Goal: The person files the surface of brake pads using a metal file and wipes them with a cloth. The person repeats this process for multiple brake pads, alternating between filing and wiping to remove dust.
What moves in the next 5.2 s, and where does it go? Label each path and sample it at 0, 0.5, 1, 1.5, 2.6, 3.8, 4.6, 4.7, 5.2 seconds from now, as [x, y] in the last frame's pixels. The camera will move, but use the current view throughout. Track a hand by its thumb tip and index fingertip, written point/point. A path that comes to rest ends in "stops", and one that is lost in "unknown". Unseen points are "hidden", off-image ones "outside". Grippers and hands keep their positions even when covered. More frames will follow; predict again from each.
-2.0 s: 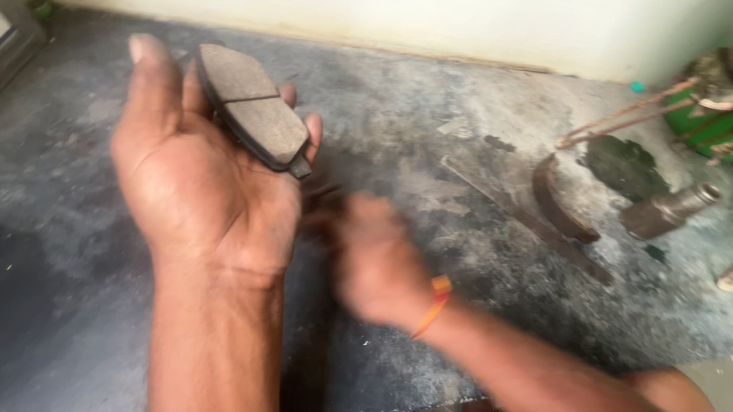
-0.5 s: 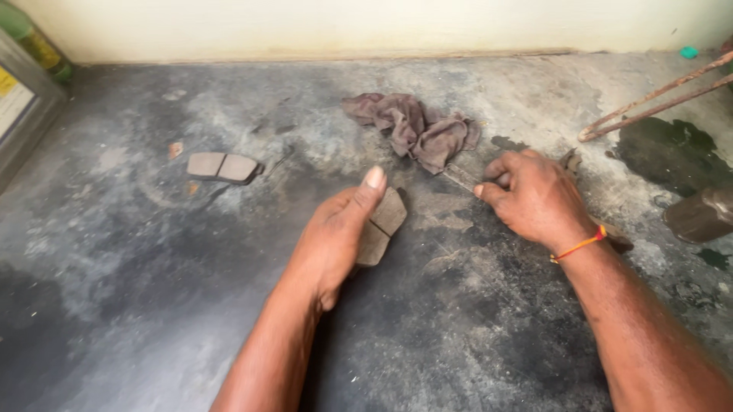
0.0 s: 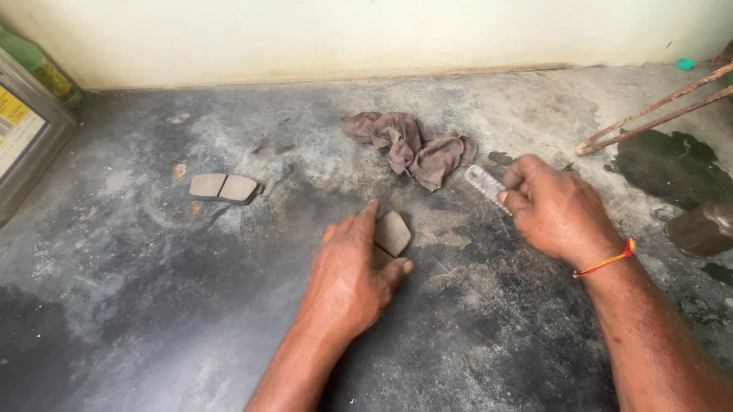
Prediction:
grey brake pad: [387, 238] [384, 241] [382, 240] [374, 249] [371, 248] [378, 243] [384, 235] [385, 235] [395, 232]
long flat metal file blade: [490, 188] [401, 215] [377, 247] [348, 234] [478, 334] [500, 336] [541, 374] [547, 320] [517, 234]
left hand: [414, 271]/[373, 203] [395, 298]/[355, 258] [395, 278]/[356, 244] [389, 266]/[358, 244] [383, 268]/[355, 246] [385, 262]/[358, 239] [387, 266]/[358, 238] [387, 263]/[360, 231] [386, 261]/[374, 220]
right hand: [503, 199]/[513, 189] [431, 228]/[416, 194] [419, 256]/[395, 233] [403, 247]/[367, 222] [369, 223]/[344, 208] [397, 231]/[377, 210] [453, 264]/[429, 233] [483, 224]/[468, 193] [472, 167]/[464, 142]

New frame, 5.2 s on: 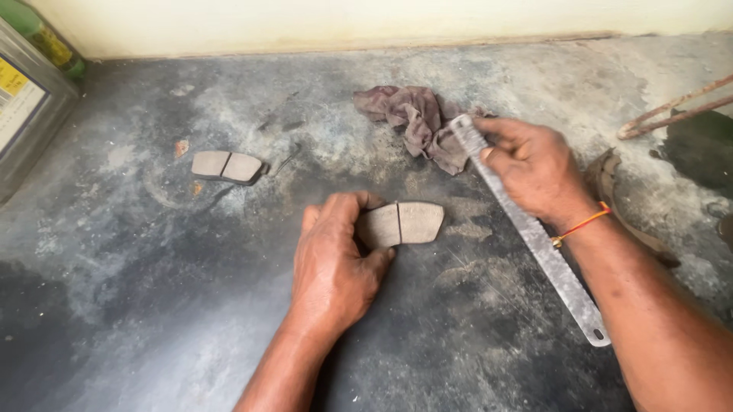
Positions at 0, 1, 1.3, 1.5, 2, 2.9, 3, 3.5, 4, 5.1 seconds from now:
grey brake pad: [399, 223] [388, 213] [387, 207] [386, 205] [379, 199] [365, 212] [380, 201] [381, 203] [369, 204] [390, 202]
long flat metal file blade: [530, 230] [511, 199] stops
crumpled mauve cloth: [418, 124] [418, 124] [418, 124] [418, 124] [437, 123] [382, 173] [400, 154] [392, 163] [391, 176] [401, 155]
left hand: [388, 254]/[377, 209] [377, 230]/[370, 217] [376, 220]/[369, 199] [373, 209]/[366, 190] [388, 240]/[356, 156] [380, 233]/[331, 145] [384, 233]/[329, 140] [390, 229]/[330, 145] [383, 212]/[361, 195] [371, 229]/[361, 158]
right hand: [484, 155]/[477, 128] [422, 212]/[414, 193] [440, 184]/[435, 156] [449, 169]/[441, 133] [481, 125]/[482, 114] [400, 197]/[390, 199] [422, 180]/[411, 180] [423, 178]/[412, 177] [404, 205]/[389, 192] [438, 170]/[421, 153]

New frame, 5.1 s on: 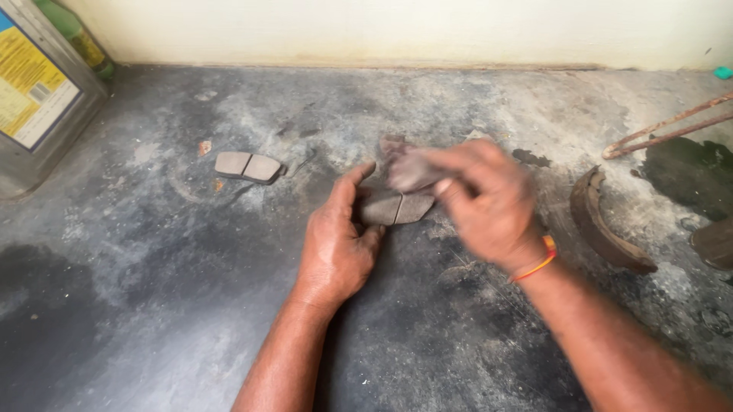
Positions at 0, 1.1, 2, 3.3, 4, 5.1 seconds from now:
grey brake pad: [397, 207] [390, 218] [395, 200] [381, 201] [377, 211] [367, 209]
crumpled mauve cloth: [408, 164] [408, 169] [437, 175] [408, 178] [442, 179] [406, 206]
left hand: [379, 232]/[371, 166] [402, 228]/[390, 212] [389, 203]/[382, 206] [307, 186]/[398, 188] [353, 198]/[377, 188] [332, 187]/[374, 184]
right hand: [442, 178]/[426, 162] [412, 214]/[395, 209] [454, 167]/[446, 151] [402, 244]/[380, 248] [461, 163]/[452, 148] [392, 211]/[386, 190]

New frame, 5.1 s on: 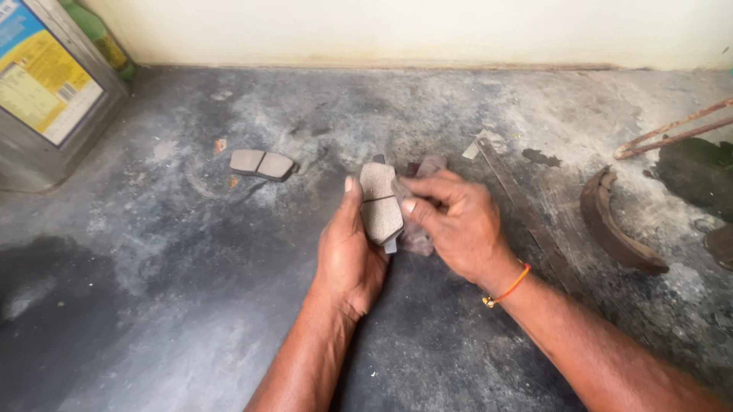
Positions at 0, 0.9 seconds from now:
grey brake pad: [380, 203] [365, 196]
left hand: [347, 181]/[387, 178] [297, 175]/[366, 156]
right hand: [405, 204]/[399, 184] [382, 259]/[374, 250]

